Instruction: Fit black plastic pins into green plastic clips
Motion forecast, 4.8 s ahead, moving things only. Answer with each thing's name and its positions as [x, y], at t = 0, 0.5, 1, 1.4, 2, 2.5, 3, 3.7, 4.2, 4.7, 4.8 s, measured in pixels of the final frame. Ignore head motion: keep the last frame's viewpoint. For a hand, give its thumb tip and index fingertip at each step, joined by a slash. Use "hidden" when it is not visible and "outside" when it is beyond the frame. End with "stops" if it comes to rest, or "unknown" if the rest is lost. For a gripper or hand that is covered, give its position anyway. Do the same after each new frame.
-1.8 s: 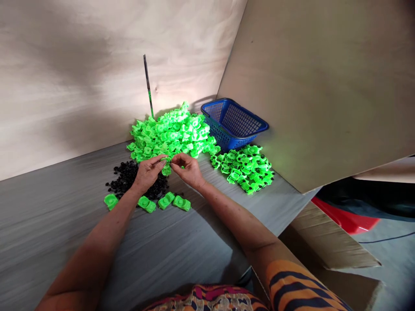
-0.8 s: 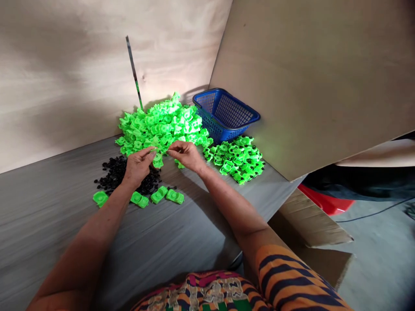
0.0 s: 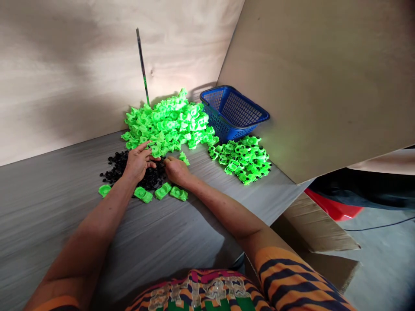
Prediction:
green plastic clip: [156, 152] [156, 151] [159, 153] [160, 152] [161, 151] [161, 149] stops
left hand: [154, 149]/[153, 140] [154, 149]/[155, 139] [159, 151]/[160, 141] [161, 152]/[162, 142] [165, 158]/[164, 142] [166, 157]/[163, 142] [167, 157]/[163, 142] [167, 154]/[163, 140] stops
right hand: [166, 166]/[163, 166] [172, 158]/[171, 158] [165, 158]/[164, 157] [165, 157]/[163, 158] [165, 155]/[168, 156] [163, 154]/[168, 156] [165, 153]/[169, 157] [165, 151]/[168, 155] [166, 150]/[169, 154] [163, 152]/[167, 157] [163, 151]/[167, 157]

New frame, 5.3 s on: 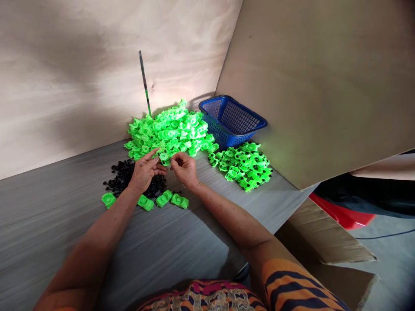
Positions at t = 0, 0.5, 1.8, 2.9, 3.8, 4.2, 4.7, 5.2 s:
green plastic clip: [165, 158] [217, 170] [211, 169] stops
green plastic clip: hidden [184, 166] [160, 157] [171, 165] stops
left hand: [161, 156]/[162, 149] [167, 164]/[167, 159] [165, 156]/[160, 152] [173, 166]/[175, 158] [174, 163]/[176, 159] stops
right hand: [169, 158]/[171, 162] [217, 169]/[214, 171] [167, 166]/[164, 157] [177, 164]/[174, 168] [175, 165]/[173, 165] [174, 164]/[174, 165] [176, 165]/[175, 168] [176, 165]/[175, 168]

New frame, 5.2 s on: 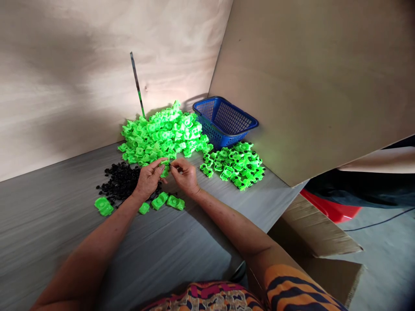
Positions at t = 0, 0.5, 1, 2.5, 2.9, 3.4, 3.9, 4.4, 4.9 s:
green plastic clip: [165, 168] [164, 170] [155, 165] [164, 165] stops
left hand: [167, 165]/[169, 159] [166, 164]/[168, 161] [155, 161]/[155, 156] [167, 170]/[169, 156] [170, 172]/[169, 157] [169, 169]/[166, 156] stops
right hand: [171, 167]/[170, 170] [169, 165]/[170, 169] [179, 192]/[176, 195] [171, 171]/[172, 175] [171, 170]/[171, 174] [169, 169]/[168, 169] [172, 170]/[170, 170] stops

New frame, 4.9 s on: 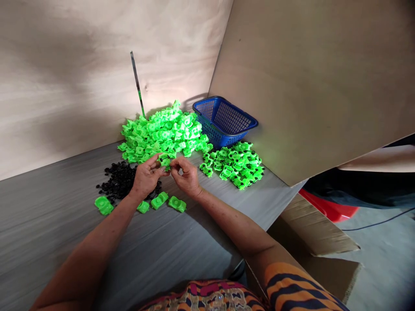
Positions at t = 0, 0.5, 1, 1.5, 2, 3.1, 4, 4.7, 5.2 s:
green plastic clip: [165, 161] [165, 160] [167, 165] [213, 174] hidden hidden hidden hidden hidden
green plastic clip: hidden hidden hidden hidden hidden [150, 154] [149, 157] [156, 162] [159, 163]
left hand: [170, 167]/[167, 155] [169, 166]/[164, 150] [164, 163]/[161, 151] [166, 166]/[163, 154] [162, 162]/[161, 153] [159, 161]/[151, 149] [156, 158]/[144, 154] [159, 162]/[157, 154] [159, 165]/[161, 154]
right hand: [173, 167]/[170, 169] [170, 167]/[170, 168] [174, 169]/[172, 170] [214, 179]/[208, 180] [205, 146]/[205, 139] [172, 152]/[174, 152] [163, 181]/[159, 181] [162, 164]/[166, 166] [164, 163]/[165, 165]

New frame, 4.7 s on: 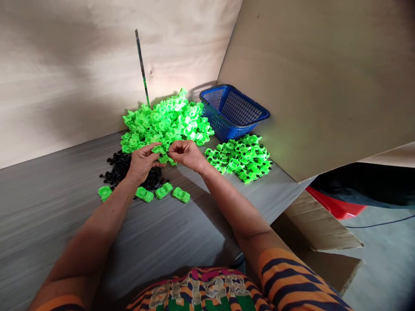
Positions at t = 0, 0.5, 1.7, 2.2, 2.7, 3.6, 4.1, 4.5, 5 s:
green plastic clip: [161, 152] [164, 153] [164, 152] [153, 149] [156, 149] [162, 152] stops
left hand: [165, 152]/[162, 145] [165, 155]/[166, 144] [166, 150]/[167, 145] [152, 142]/[151, 142] [154, 148]/[152, 139] [163, 147]/[163, 143] [167, 151]/[166, 144] [163, 153]/[163, 144] [166, 156]/[165, 145]
right hand: [168, 154]/[172, 156] [169, 153]/[171, 156] [169, 151]/[171, 156] [165, 162]/[168, 165] [173, 179]/[169, 182] [171, 160]/[169, 157] stops

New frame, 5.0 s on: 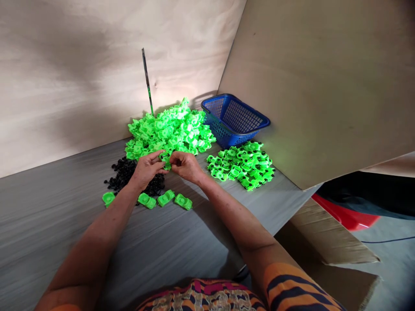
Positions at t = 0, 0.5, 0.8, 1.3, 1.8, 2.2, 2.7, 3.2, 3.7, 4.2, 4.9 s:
green plastic clip: [166, 159] [166, 158] [166, 159] [166, 160] [206, 164] stops
green plastic clip: hidden hidden hidden hidden [177, 164] [174, 162] [164, 156] [157, 154] [158, 154] [165, 158] [166, 159]
black plastic pin: hidden hidden hidden hidden hidden hidden hidden hidden [165, 166] [168, 157] [169, 157]
left hand: [168, 163]/[168, 153] [171, 167]/[169, 151] [171, 167]/[168, 149] [171, 166]/[168, 152] [165, 161]/[166, 155] [163, 163]/[164, 155] [169, 158]/[165, 150] [162, 157]/[158, 151] [161, 158]/[158, 147] [169, 164]/[167, 151] [169, 160]/[167, 153]
right hand: [174, 167]/[172, 166] [173, 167]/[172, 165] [173, 167]/[172, 165] [172, 168]/[171, 166] [215, 166]/[209, 169] [179, 162]/[180, 162] [168, 157]/[168, 162] [166, 174]/[161, 173] [169, 169]/[167, 168] [168, 159]/[168, 157] [172, 158]/[168, 159]

